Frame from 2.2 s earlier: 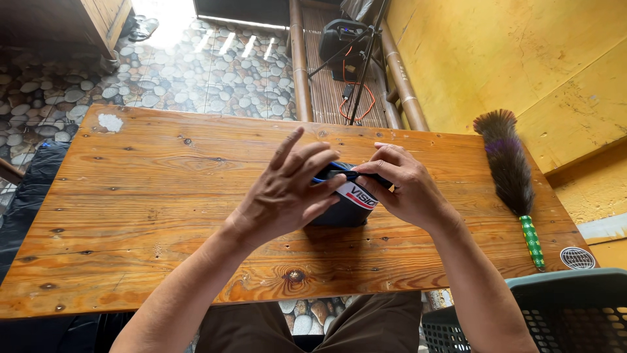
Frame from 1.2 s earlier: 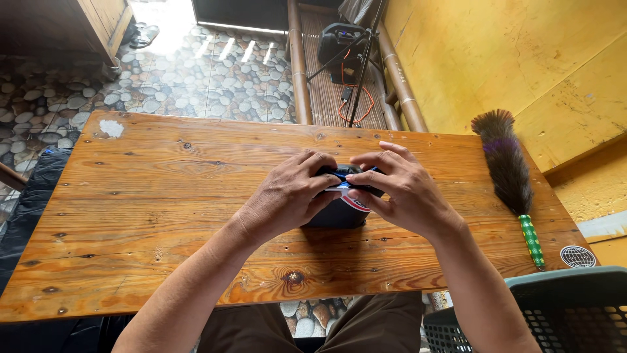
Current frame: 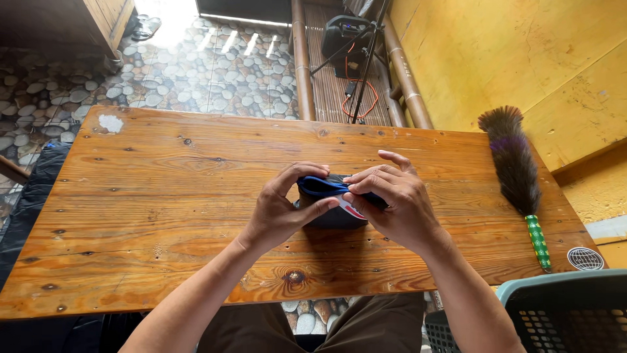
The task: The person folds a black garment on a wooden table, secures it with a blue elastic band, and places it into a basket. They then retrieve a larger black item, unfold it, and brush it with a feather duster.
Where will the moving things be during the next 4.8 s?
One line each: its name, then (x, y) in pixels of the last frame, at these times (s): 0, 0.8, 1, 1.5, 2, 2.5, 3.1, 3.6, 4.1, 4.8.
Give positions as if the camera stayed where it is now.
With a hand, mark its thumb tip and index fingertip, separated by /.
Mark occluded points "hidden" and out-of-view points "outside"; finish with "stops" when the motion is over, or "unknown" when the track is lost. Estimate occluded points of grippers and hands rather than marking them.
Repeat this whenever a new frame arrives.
left hand: (334, 202)/(326, 176) (316, 194)/(317, 172) (320, 190)/(318, 178) (331, 196)/(327, 179) (315, 199)/(314, 175) (323, 190)/(324, 173) (317, 182)/(319, 170) (310, 176)/(315, 166) (311, 163)/(321, 151) (305, 162)/(315, 150)
right hand: (347, 194)/(352, 197) (342, 191)/(339, 189) (342, 190)/(339, 189) (342, 190)/(340, 185) (282, 197)/(291, 180) (291, 189)/(296, 184) (301, 169)/(296, 174) (317, 163)/(309, 168) (329, 171)/(318, 148) (321, 170)/(326, 170)

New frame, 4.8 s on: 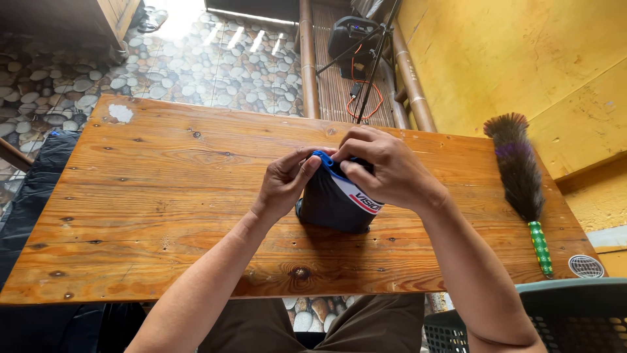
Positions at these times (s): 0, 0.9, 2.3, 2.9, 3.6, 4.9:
black pouch with blue zipper: (340, 194) (341, 198) (344, 194) (341, 189) (361, 192) (355, 198)
left hand: (321, 157)/(331, 145) (328, 169)/(329, 156) (319, 169)/(323, 159) (311, 165)/(312, 156) (364, 181)/(362, 172) (357, 186)/(351, 183)
right hand: (338, 165)/(342, 166) (335, 163)/(341, 159) (345, 164)/(337, 166) (376, 196)/(373, 153) (379, 192)/(383, 159) (378, 188)/(389, 145)

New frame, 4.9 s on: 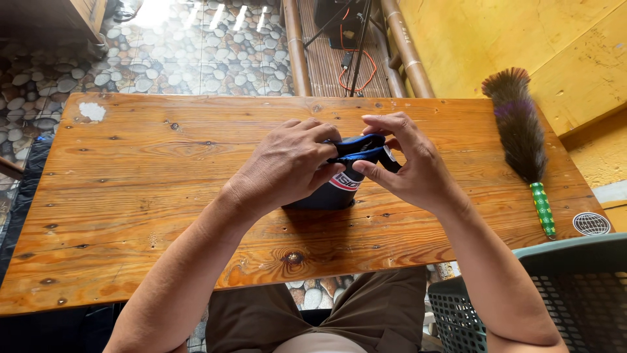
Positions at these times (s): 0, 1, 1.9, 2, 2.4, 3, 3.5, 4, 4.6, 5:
black pouch with blue zipper: (335, 178) (332, 179) (329, 182) (328, 181) (322, 178) (322, 178) (320, 177) (320, 178) (318, 185) (316, 189)
left hand: (336, 166)/(331, 163) (333, 162)/(340, 122) (336, 160)/(323, 153) (334, 161)/(321, 153) (305, 159)/(311, 142) (306, 154)/(310, 155) (288, 153)/(308, 147) (291, 148)/(311, 147) (337, 150)/(333, 158) (363, 145)/(370, 154)
right hand: (359, 166)/(365, 118) (358, 153)/(358, 136) (344, 153)/(340, 140) (343, 151)/(340, 141) (345, 150)/(342, 144) (344, 150)/(342, 143) (343, 152)/(341, 144) (343, 153)/(341, 143) (339, 160)/(338, 126) (333, 167)/(358, 94)

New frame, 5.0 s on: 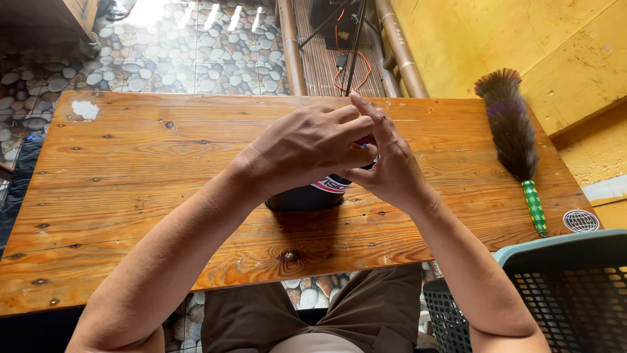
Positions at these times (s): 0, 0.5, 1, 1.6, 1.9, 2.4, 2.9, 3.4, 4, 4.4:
black pouch with blue zipper: (313, 186) (318, 179) (329, 122) (316, 142) (316, 146) (313, 147) (315, 145) (321, 149) stops
left hand: (360, 142)/(366, 151) (362, 126)/(355, 89) (292, 120)/(279, 110) (279, 106)/(280, 118) (288, 112)/(285, 121) (289, 112)/(283, 118) (282, 109)/(282, 126) (296, 110)/(294, 122) (292, 113)/(290, 121) (290, 115)/(288, 121)
right hand: (330, 164)/(355, 92) (337, 151)/(350, 135) (377, 90)/(384, 97) (354, 113)/(344, 117) (353, 114)/(343, 123) (348, 121)/(345, 123) (351, 113)/(345, 120) (359, 114)/(353, 126) (361, 117)/(354, 130) (362, 119)/(355, 134)

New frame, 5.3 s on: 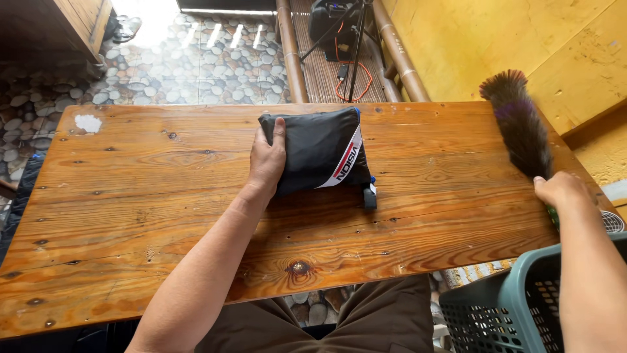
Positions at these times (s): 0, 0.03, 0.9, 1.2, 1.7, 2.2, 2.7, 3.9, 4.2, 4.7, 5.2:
black pouch with blue zipper: (315, 151) (315, 151) (313, 151) (313, 147) (366, 152) (375, 165) (372, 160) (317, 147) (320, 147) (319, 131) (339, 128)
feather duster with green handle: (526, 145) (526, 144) (394, 157) (400, 161) (453, 126) (437, 160) (497, 131) (504, 143) stops
left hand: (279, 118)/(280, 125) (279, 118)/(280, 125) (280, 119)/(280, 132) (284, 121)/(282, 128) (332, 172)/(333, 134) (326, 177)/(353, 172) (339, 185)/(350, 160) (275, 115)/(280, 126) (279, 119)/(278, 123) (271, 116)/(272, 122) (288, 126)/(289, 131)
right hand: (537, 177)/(561, 182) (537, 178)/(557, 180) (424, 220)/(418, 182) (425, 226)/(419, 191) (499, 186)/(486, 173) (477, 212)/(469, 186) (523, 176)/(533, 161) (348, 135)/(349, 138) (352, 135)/(351, 137) (373, 122)/(366, 126) (381, 121)/(373, 123)

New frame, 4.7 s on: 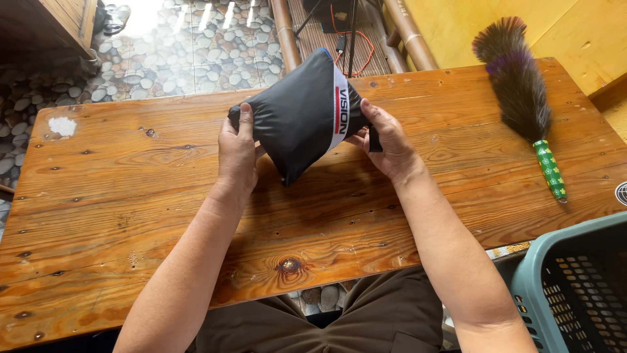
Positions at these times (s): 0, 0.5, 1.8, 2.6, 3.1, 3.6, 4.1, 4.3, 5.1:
black pouch with blue zipper: (302, 116) (324, 110) (411, 131) outside (582, 301) (568, 298) (581, 305) (581, 305) hidden
left hand: (247, 103)/(251, 109) (268, 113)/(271, 118) (373, 141)/(367, 154) (597, 264)/(599, 232) (584, 272)/outside (599, 281)/(620, 259) (520, 245)/(529, 222) (408, 202)/(411, 184) (150, 226)/(124, 207)
right hand: (361, 99)/(355, 105) (372, 97)/(364, 101) (469, 149)/(444, 140) outside (582, 306)/(575, 315) (572, 307)/(565, 333) outside outside (237, 202)/(233, 170)

